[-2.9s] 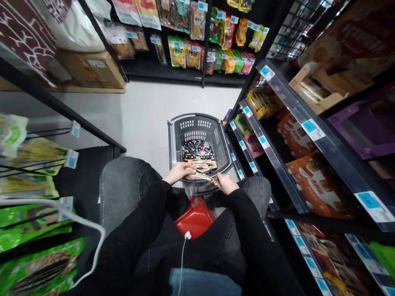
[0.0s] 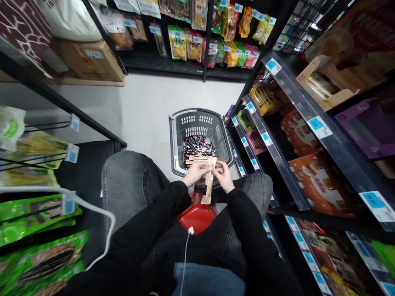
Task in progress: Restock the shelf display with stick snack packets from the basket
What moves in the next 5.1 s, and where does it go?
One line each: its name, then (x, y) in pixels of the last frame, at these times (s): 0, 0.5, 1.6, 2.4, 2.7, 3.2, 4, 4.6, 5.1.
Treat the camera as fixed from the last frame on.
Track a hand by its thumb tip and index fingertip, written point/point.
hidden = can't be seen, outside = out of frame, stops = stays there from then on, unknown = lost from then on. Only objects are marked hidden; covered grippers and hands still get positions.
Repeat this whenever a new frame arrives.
bunch of beige stick snack packets: (209, 179) (208, 175) (200, 165) (215, 166) (219, 167) (210, 183) (213, 173) (219, 166) (203, 166)
left hand: (214, 169)/(211, 170) (208, 163)/(203, 163) (200, 157)/(196, 157) (209, 168)/(208, 166) (212, 173)/(210, 171) (214, 182)/(214, 179) (216, 175)/(213, 179) (209, 170)/(206, 171) (196, 169)/(195, 168)
right hand: (213, 170)/(215, 162) (207, 176)/(207, 170) (207, 175)/(206, 177) unknown

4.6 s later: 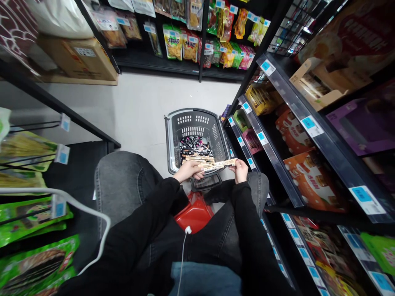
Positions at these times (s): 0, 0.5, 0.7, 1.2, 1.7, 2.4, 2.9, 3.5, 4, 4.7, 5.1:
bunch of beige stick snack packets: (216, 165) (199, 166) (202, 165) (196, 165) (197, 162) hidden hidden hidden hidden hidden hidden
bunch of beige stick snack packets: hidden hidden hidden hidden (310, 85) (214, 165) (214, 165) (211, 165) (208, 168) (208, 170) (204, 183)
left hand: (205, 170)/(202, 170) (192, 169)/(192, 168) (195, 173)/(195, 171) (195, 176)/(196, 173) (203, 171)/(205, 165) (205, 169)/(207, 162) (204, 164)/(205, 162) (204, 165)/(204, 161) (204, 166)/(204, 164) (205, 169)/(204, 168) (208, 180)/(207, 181)
right hand: (235, 159)/(235, 160) (248, 144)/(244, 143) (312, 101)/(307, 98) (309, 98)/(317, 93) (310, 93)/(310, 93) (225, 170)/(227, 161) (228, 167)/(226, 164) (226, 162)/(225, 162) (221, 165)/(221, 164) (219, 166)/(221, 164) (217, 166)/(217, 164)

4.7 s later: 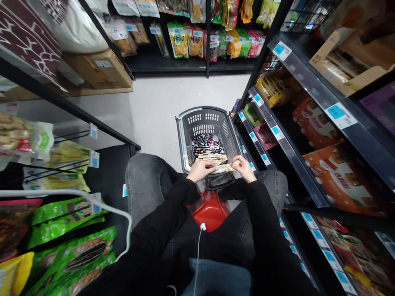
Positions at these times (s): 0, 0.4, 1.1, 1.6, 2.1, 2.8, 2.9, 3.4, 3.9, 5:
bunch of beige stick snack packets: (220, 169) (217, 182) (218, 186) (224, 179) (226, 172) (227, 168) (228, 168) (230, 169) (228, 170) (219, 159)
left hand: (217, 168)/(216, 167) (221, 179)/(220, 180) (224, 185)/(220, 182) (218, 196)/(227, 184) (222, 192)/(229, 178) (227, 180)/(226, 179) (227, 178)/(225, 180) (225, 178)/(222, 182) (220, 183)/(217, 178) (215, 161)/(214, 158)
right hand: (231, 165)/(233, 162) (229, 164)/(229, 163) (224, 164)/(225, 169) (235, 158)/(234, 162) (231, 162)/(233, 156) (229, 161)/(230, 160) (231, 161)/(232, 160) (238, 158)/(238, 159) (243, 157)/(243, 157) (237, 157)/(238, 156)

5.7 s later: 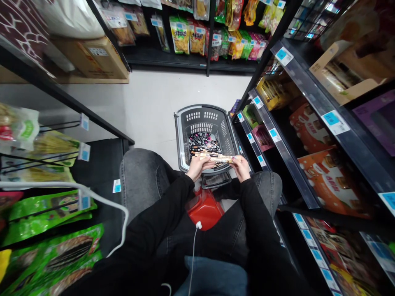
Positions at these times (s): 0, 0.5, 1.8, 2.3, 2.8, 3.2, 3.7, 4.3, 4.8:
bunch of beige stick snack packets: (217, 159) (217, 159) (207, 156) (205, 155) hidden hidden hidden hidden hidden
bunch of beige stick snack packets: hidden hidden hidden hidden hidden (348, 38) (215, 158) (223, 163) (223, 161)
right hand: (233, 158)/(235, 158) (227, 162)/(232, 160) (329, 87)/(334, 84) unknown

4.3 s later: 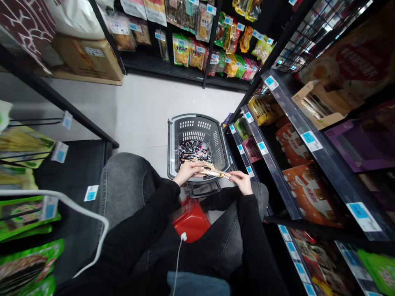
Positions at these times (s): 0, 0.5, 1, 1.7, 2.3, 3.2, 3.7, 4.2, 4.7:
bunch of beige stick snack packets: (214, 173) (214, 171) (214, 176) (211, 180) (211, 180) (214, 186) (222, 185) (211, 165) (206, 178)
left hand: (205, 169)/(206, 165) (203, 167)/(204, 165) (207, 175)/(207, 171) (212, 181)/(212, 180) (210, 178)/(208, 181) (211, 200)/(215, 191) (211, 199)/(217, 195) (198, 162)/(199, 164) (210, 176)/(211, 172)
right hand: (229, 177)/(229, 174) (230, 173)/(227, 174) (227, 175)/(225, 174) (220, 179)/(221, 180) (221, 175)/(222, 174) (226, 172)/(227, 173) (236, 167)/(234, 174) (229, 158)/(225, 163) (220, 163)/(218, 170)

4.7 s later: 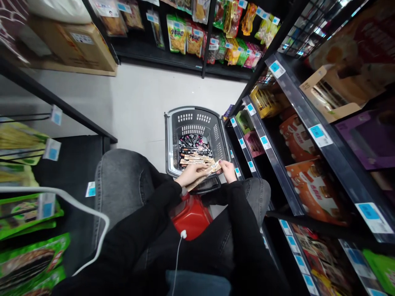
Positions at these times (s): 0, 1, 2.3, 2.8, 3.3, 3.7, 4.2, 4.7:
bunch of beige stick snack packets: (204, 175) (210, 177) (201, 165) (197, 163) hidden hidden hidden hidden
bunch of beige stick snack packets: hidden hidden hidden hidden (268, 106) (211, 179) (211, 177) (213, 174)
left hand: (209, 174)/(210, 169) (206, 186)/(208, 186) (198, 172)/(200, 170) (197, 174)/(201, 172) (203, 168)/(206, 166) (208, 180)/(209, 171) (207, 173)/(205, 170) (206, 169)/(203, 169)
right hand: (219, 160)/(218, 167) (224, 160)/(223, 165) (329, 96)/(328, 94) (322, 102)/(329, 99) (257, 137)/(258, 136) (217, 186)/(216, 182) (222, 181)/(218, 179) (226, 176)/(223, 177)

